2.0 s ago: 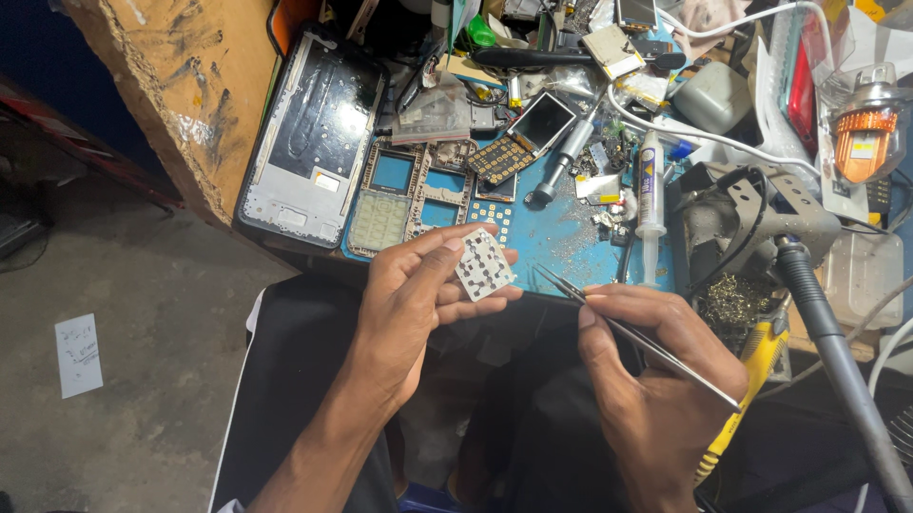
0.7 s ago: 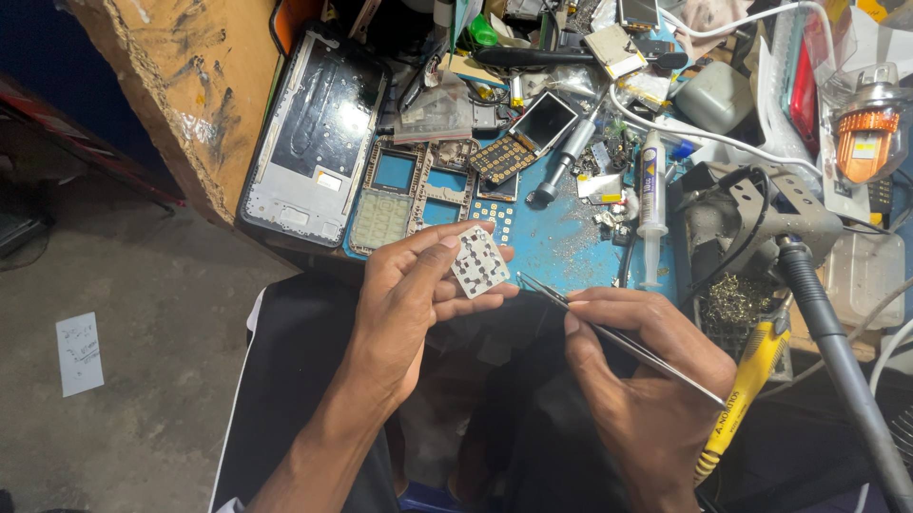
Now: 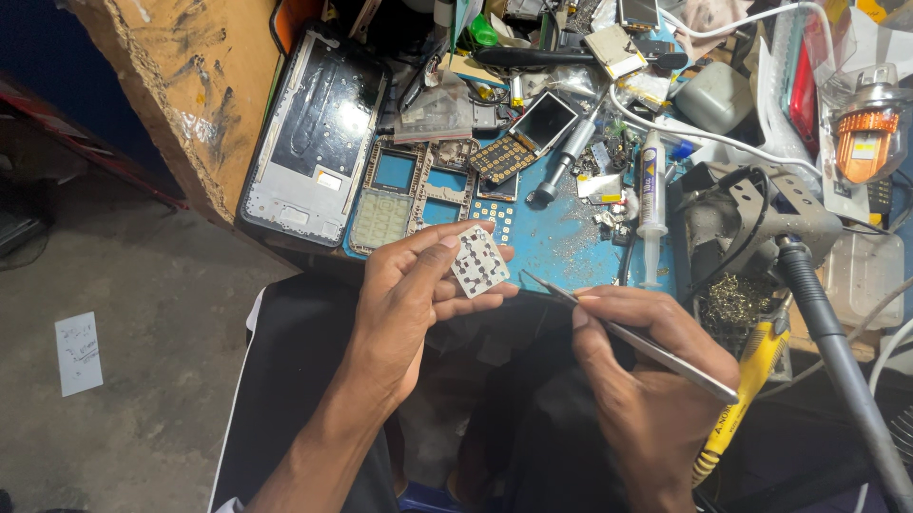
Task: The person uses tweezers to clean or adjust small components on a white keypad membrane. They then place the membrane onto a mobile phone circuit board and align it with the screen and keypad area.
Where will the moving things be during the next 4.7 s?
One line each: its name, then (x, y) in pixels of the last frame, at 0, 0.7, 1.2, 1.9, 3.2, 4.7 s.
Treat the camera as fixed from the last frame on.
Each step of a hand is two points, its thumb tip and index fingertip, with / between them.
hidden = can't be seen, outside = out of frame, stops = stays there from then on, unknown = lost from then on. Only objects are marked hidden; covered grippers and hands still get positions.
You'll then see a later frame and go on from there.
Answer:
metal tweezers: (629, 336) (634, 342) (621, 357) (607, 361) (614, 354) (631, 340)
left hand: (453, 237)/(486, 226) (461, 247)/(487, 226) (459, 257)/(487, 227) (457, 260)/(487, 225) (456, 255)/(485, 225) (460, 252)/(484, 219)
right hand: (581, 315)/(589, 298) (584, 320)/(595, 309) (563, 329)/(576, 318) (551, 330)/(566, 319) (557, 330)/(573, 317) (581, 311)/(598, 304)

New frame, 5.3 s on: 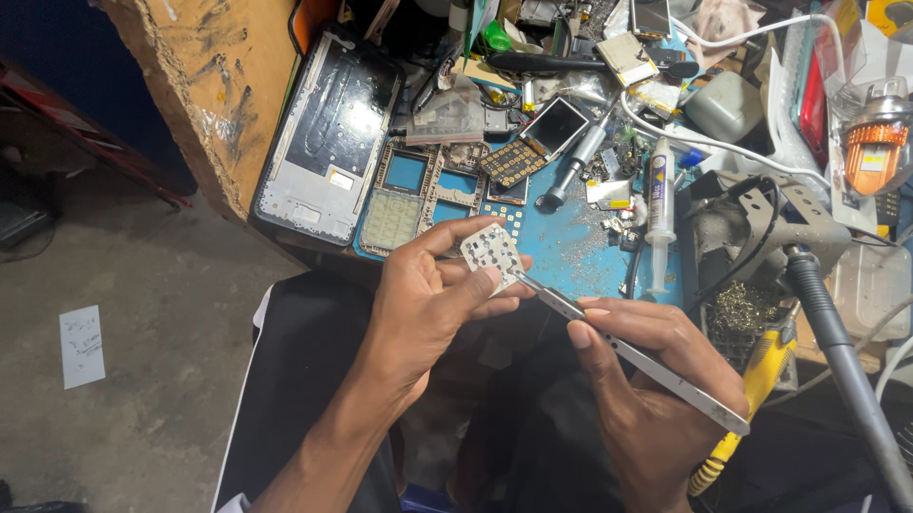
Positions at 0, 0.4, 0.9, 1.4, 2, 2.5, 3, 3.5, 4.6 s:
left hand: (500, 269)/(498, 221) (511, 278)/(498, 221) (489, 253)/(498, 221) (482, 254)/(492, 222) stops

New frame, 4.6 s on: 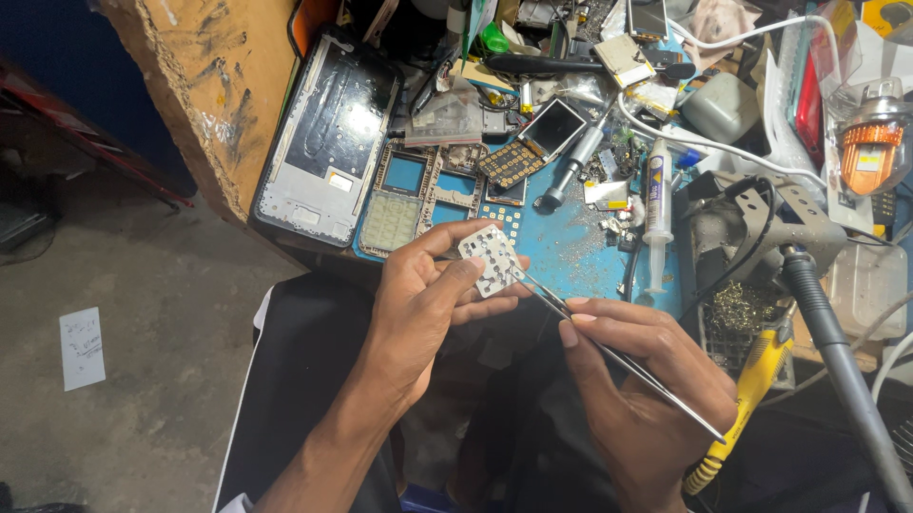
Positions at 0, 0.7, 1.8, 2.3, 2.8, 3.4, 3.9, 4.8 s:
white keypad membrane: (491, 261) (489, 264) (480, 265) (468, 267) (464, 267) (456, 269) (450, 271) (493, 289)
metal tweezers: (621, 359) (650, 347) (652, 346) (626, 310) (581, 305) (562, 295) (557, 292) (562, 304)
left hand: (480, 254)/(496, 226) (441, 223)/(495, 231) (456, 247)/(488, 227) (439, 246)/(475, 229) (433, 240)/(471, 231) (422, 245)/(459, 223) (416, 247)/(451, 224) (466, 265)/(502, 241)
right hand: (567, 321)/(587, 318) (596, 306)/(618, 300) (606, 304)/(623, 288) (590, 277)/(606, 254) (556, 279)/(576, 235) (513, 286)/(576, 223) (547, 333)/(587, 234) (531, 309)/(535, 288)

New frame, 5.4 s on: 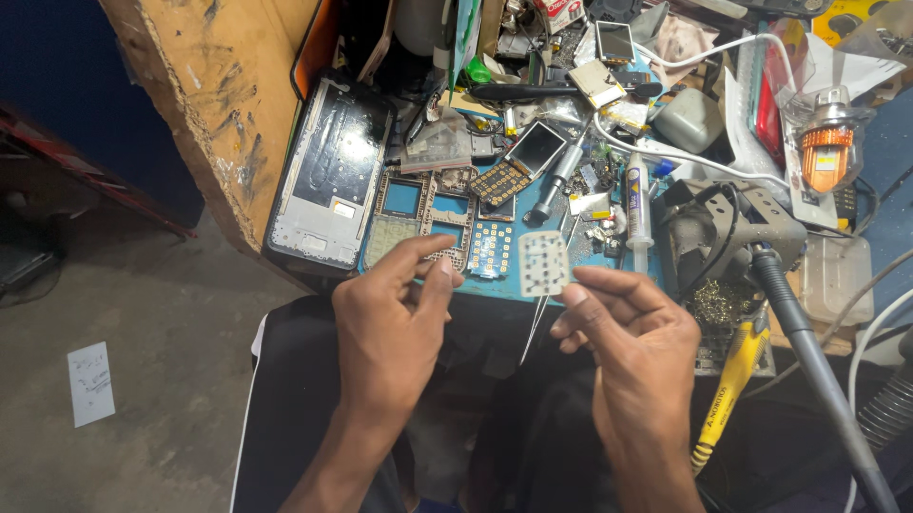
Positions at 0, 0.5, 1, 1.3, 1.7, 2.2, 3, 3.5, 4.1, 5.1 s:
white keypad membrane: (544, 264) (555, 261) (554, 219) (515, 197) (507, 203) (511, 215) (533, 240) (524, 252) (525, 261) (544, 259)
blue phone circuit board with screen: (494, 222) (494, 222) (494, 222) (495, 226) (498, 237) (495, 246) (500, 258) (502, 275) (499, 267) (496, 268)
left hand: (450, 265)/(450, 237) (496, 277)/(494, 259) (495, 274)/(482, 246) (489, 273)/(473, 243) (494, 275)/(477, 256) (482, 283)/(476, 265) (496, 295)/(464, 260) (517, 312)/(477, 260) (480, 276)/(501, 255) (478, 278)/(470, 239)
right hand: (573, 294)/(579, 276) (584, 291)/(587, 275) (580, 247)/(585, 231) (542, 221)/(551, 204) (532, 230)/(543, 203) (538, 240)/(551, 209) (560, 266)/(574, 233) (550, 277)/(573, 233) (552, 285)/(587, 229) (571, 284)/(576, 254)

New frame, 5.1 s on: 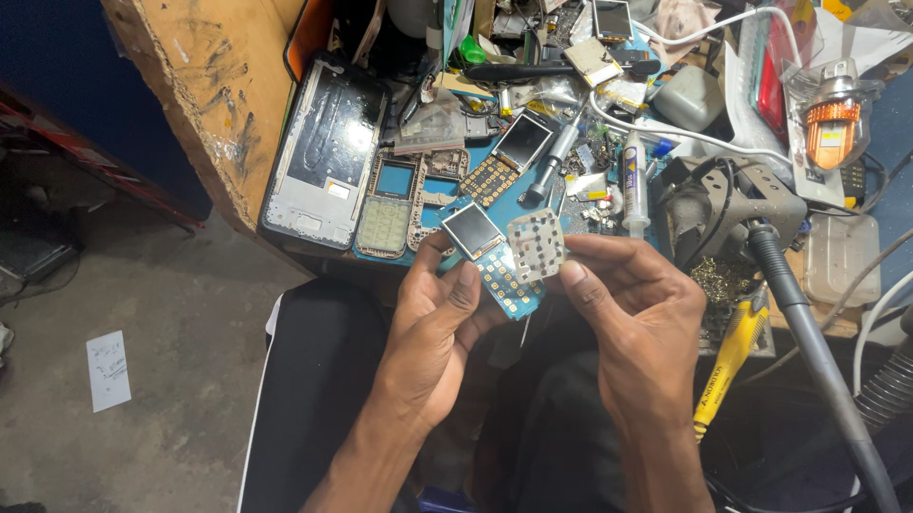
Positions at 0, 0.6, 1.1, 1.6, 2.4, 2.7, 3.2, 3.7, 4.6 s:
white keypad membrane: (538, 245) (533, 248) (532, 242) (533, 235) (498, 241) (496, 241) (493, 246) stops
blue phone circuit board with screen: (489, 254) (489, 248) (491, 243) (488, 239) (475, 234) (472, 233) (469, 231) (473, 230) (477, 229)
left hand: (472, 264)/(466, 227) (484, 261)/(469, 220) (494, 257)/(463, 208) (490, 254)/(464, 210) (480, 249)/(457, 212) (476, 247)/(456, 209) (472, 245)/(458, 204) (473, 249)/(459, 205) (473, 251)/(466, 205)
right hand: (565, 270)/(571, 240) (570, 263)/(564, 242) (566, 252)/(560, 231) (565, 254)/(571, 232) (522, 272)/(529, 252) (519, 283)/(518, 257) (511, 287)/(513, 260) (512, 277)/(510, 238) (512, 278)/(493, 243)

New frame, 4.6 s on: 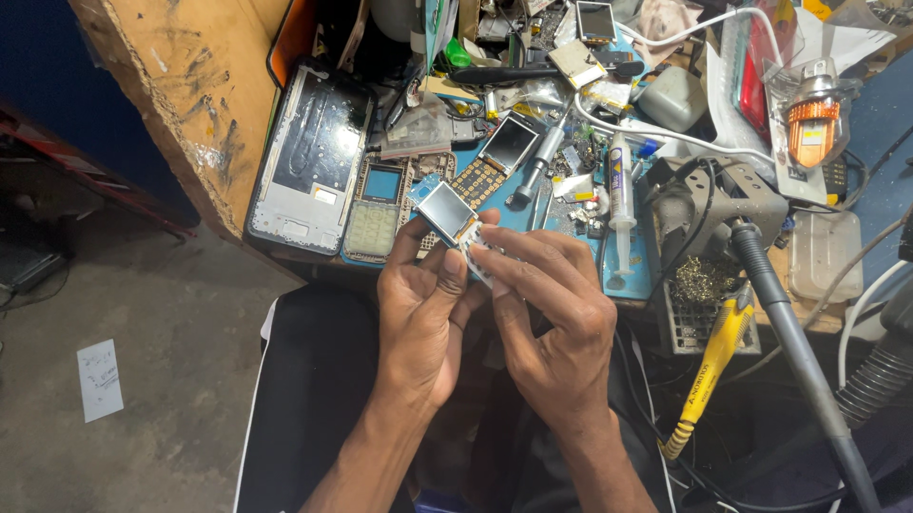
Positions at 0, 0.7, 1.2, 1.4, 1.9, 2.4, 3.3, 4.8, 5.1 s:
white keypad membrane: (478, 254) (486, 261) (489, 266) (497, 272) (500, 277) (501, 275) (514, 275) stops
blue phone circuit board with screen: (462, 232) (467, 235) (472, 241) (482, 246) (487, 246) (494, 244) (508, 245) stops
left hand: (458, 254)/(452, 208) (460, 254)/(461, 216) (465, 255)/(471, 218) (474, 262)/(480, 220) (481, 263)/(488, 221) (488, 251)/(500, 213) (498, 259)/(478, 206) (502, 275)/(493, 250) (485, 258)/(469, 248)
right hand: (498, 280)/(478, 246) (489, 288)/(476, 250) (522, 261)/(524, 231) (522, 255)/(523, 236) (516, 261)/(517, 241) (519, 254)/(521, 234) (531, 255)/(535, 239) stops

